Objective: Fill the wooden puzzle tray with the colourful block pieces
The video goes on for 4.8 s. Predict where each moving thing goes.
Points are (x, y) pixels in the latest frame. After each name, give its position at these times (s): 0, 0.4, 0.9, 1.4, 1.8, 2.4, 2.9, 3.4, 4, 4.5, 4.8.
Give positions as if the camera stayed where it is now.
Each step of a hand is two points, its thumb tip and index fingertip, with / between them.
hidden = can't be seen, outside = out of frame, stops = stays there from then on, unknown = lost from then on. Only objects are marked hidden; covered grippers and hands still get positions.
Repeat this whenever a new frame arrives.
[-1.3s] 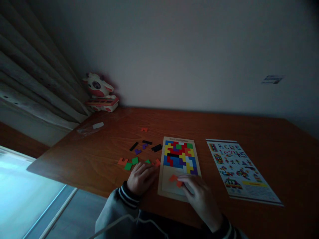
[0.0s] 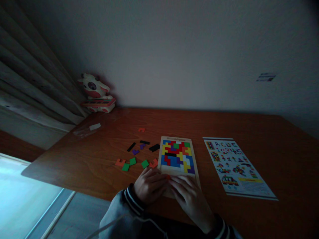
orange U-shaped block: (168, 177) (184, 181) (190, 177) (192, 180) (192, 180) (192, 180) (192, 180) (192, 180) (190, 181) (180, 183) (179, 185)
orange U-shaped block: (154, 164) (154, 164) (154, 164) (154, 164) (154, 163) (154, 163) (183, 189) (167, 187) (163, 186) stops
left hand: (166, 185)/(170, 181) (165, 185)/(168, 182) (164, 184)/(167, 182) (165, 184)/(167, 182) (151, 167)/(152, 159) (150, 169)/(154, 165) (177, 195)/(183, 192) (163, 194)/(167, 189) (162, 195)/(164, 192) (160, 193)/(164, 191) (161, 192)/(164, 190)
right hand: (174, 188)/(167, 180) (189, 195)/(184, 187) (191, 193)/(189, 182) (192, 193)/(195, 177) (194, 193)/(196, 178) (198, 192)/(201, 178) (199, 190)/(201, 179) (198, 191)/(197, 180) (193, 200)/(190, 186) (181, 208)/(176, 192) (178, 211)/(176, 190)

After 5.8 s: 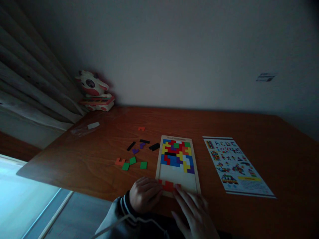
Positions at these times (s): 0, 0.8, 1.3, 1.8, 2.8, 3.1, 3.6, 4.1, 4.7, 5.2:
orange U-shaped block: (177, 188) (181, 184) (179, 184) (192, 181) (184, 185) (183, 182) (181, 189) stops
orange U-shaped block: (164, 186) (166, 185) (171, 186) (176, 188) (172, 187) (173, 186) (172, 187) (170, 187) stops
left hand: (161, 190)/(164, 189) (166, 198)/(170, 189) (169, 198)/(171, 193) (177, 202)/(180, 194) (171, 198)/(177, 192) (172, 197)/(178, 191) (172, 198)/(177, 193) (163, 189)/(167, 185) (117, 167)/(118, 162) (130, 166)/(129, 160)
right hand: (176, 210)/(174, 193) (181, 206)/(179, 191) (178, 204)/(180, 185) (191, 204)/(193, 184) (190, 203)/(186, 189) (183, 201)/(181, 185) (188, 202)/(181, 193) (187, 201)/(183, 192) (189, 199)/(185, 191) (190, 197)/(185, 188)

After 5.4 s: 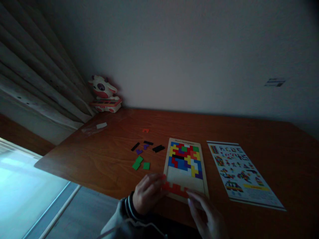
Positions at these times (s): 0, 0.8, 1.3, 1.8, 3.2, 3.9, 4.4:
orange U-shaped block: (164, 180) (196, 194) (195, 194) stops
orange U-shaped block: (146, 131) (146, 131) (146, 131) (146, 130) (173, 165) (172, 168) (171, 169)
left hand: (164, 189)/(165, 181) (180, 204)/(183, 200) (179, 204)/(182, 199) (151, 135)/(150, 128) (170, 169)/(174, 165) (170, 174)/(171, 172) (151, 149)/(150, 144)
right hand: (190, 204)/(187, 194) (203, 197)/(198, 190) (197, 199)/(194, 189) (197, 198)/(195, 189) (207, 195)/(210, 184) (206, 195)/(207, 185) (205, 196)/(205, 185)

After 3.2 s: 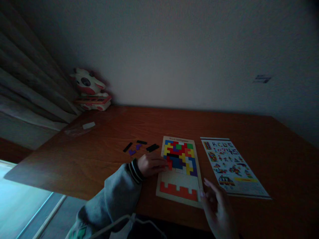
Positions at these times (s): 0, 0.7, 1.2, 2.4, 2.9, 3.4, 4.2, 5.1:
purple T-shaped block: (139, 147) (139, 147) (139, 147) (139, 147) (140, 149) (161, 172) hidden (184, 184)
left hand: (165, 170)/(169, 165) (165, 174)/(166, 172) (144, 149)/(144, 144) (136, 158)/(139, 152) (142, 152)/(143, 146) (160, 176)/(162, 169) (183, 205)/(189, 196) (143, 172)/(146, 168)
right hand: (203, 193)/(205, 182) (201, 194)/(202, 183) (200, 194)/(200, 183) (200, 195)/(200, 184) (200, 194)/(200, 184) (200, 195)/(200, 184) (190, 197)/(187, 187) (188, 185)/(186, 181)

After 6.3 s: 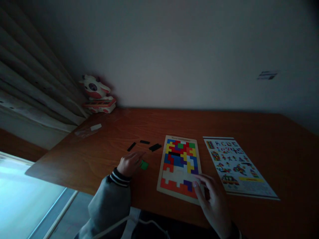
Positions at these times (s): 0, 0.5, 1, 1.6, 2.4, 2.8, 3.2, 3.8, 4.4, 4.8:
purple T-shaped block: (141, 157) (180, 179) (184, 181) (178, 181) stops
left hand: (143, 157)/(147, 153) (180, 177)/(180, 177) (182, 180)/(179, 178) (137, 169)/(141, 167) (152, 174)/(155, 170) (182, 198)/(184, 189) (180, 195)/(183, 187) (176, 187)/(177, 175) (164, 179)/(169, 170) (162, 177)/(169, 169)
right hand: (196, 183)/(195, 176) (195, 184)/(194, 177) (192, 184)/(190, 180) (188, 186)/(187, 181) (188, 187)/(188, 180) (188, 186)/(188, 180) (188, 185)/(189, 179) (185, 182)/(182, 171) (179, 169)/(180, 171) (178, 170)/(178, 172)

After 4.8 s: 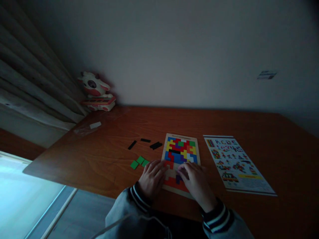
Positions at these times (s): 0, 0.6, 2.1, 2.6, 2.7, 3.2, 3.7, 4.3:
orange U-shaped block: (169, 165) (167, 167) (168, 172) stops
left hand: (163, 175)/(170, 167) (161, 173)/(168, 165) (167, 180)/(172, 176) (168, 187)/(173, 183) (168, 187)/(173, 183) (164, 187)/(169, 182) (168, 190)/(173, 180) (165, 185)/(168, 176)
right hand: (179, 168)/(179, 170) (169, 170)/(167, 169) (187, 189)/(186, 182) (189, 194)/(187, 188) (189, 194)/(186, 187) (188, 194)/(184, 185) (189, 195)/(184, 186) (198, 188)/(194, 179)

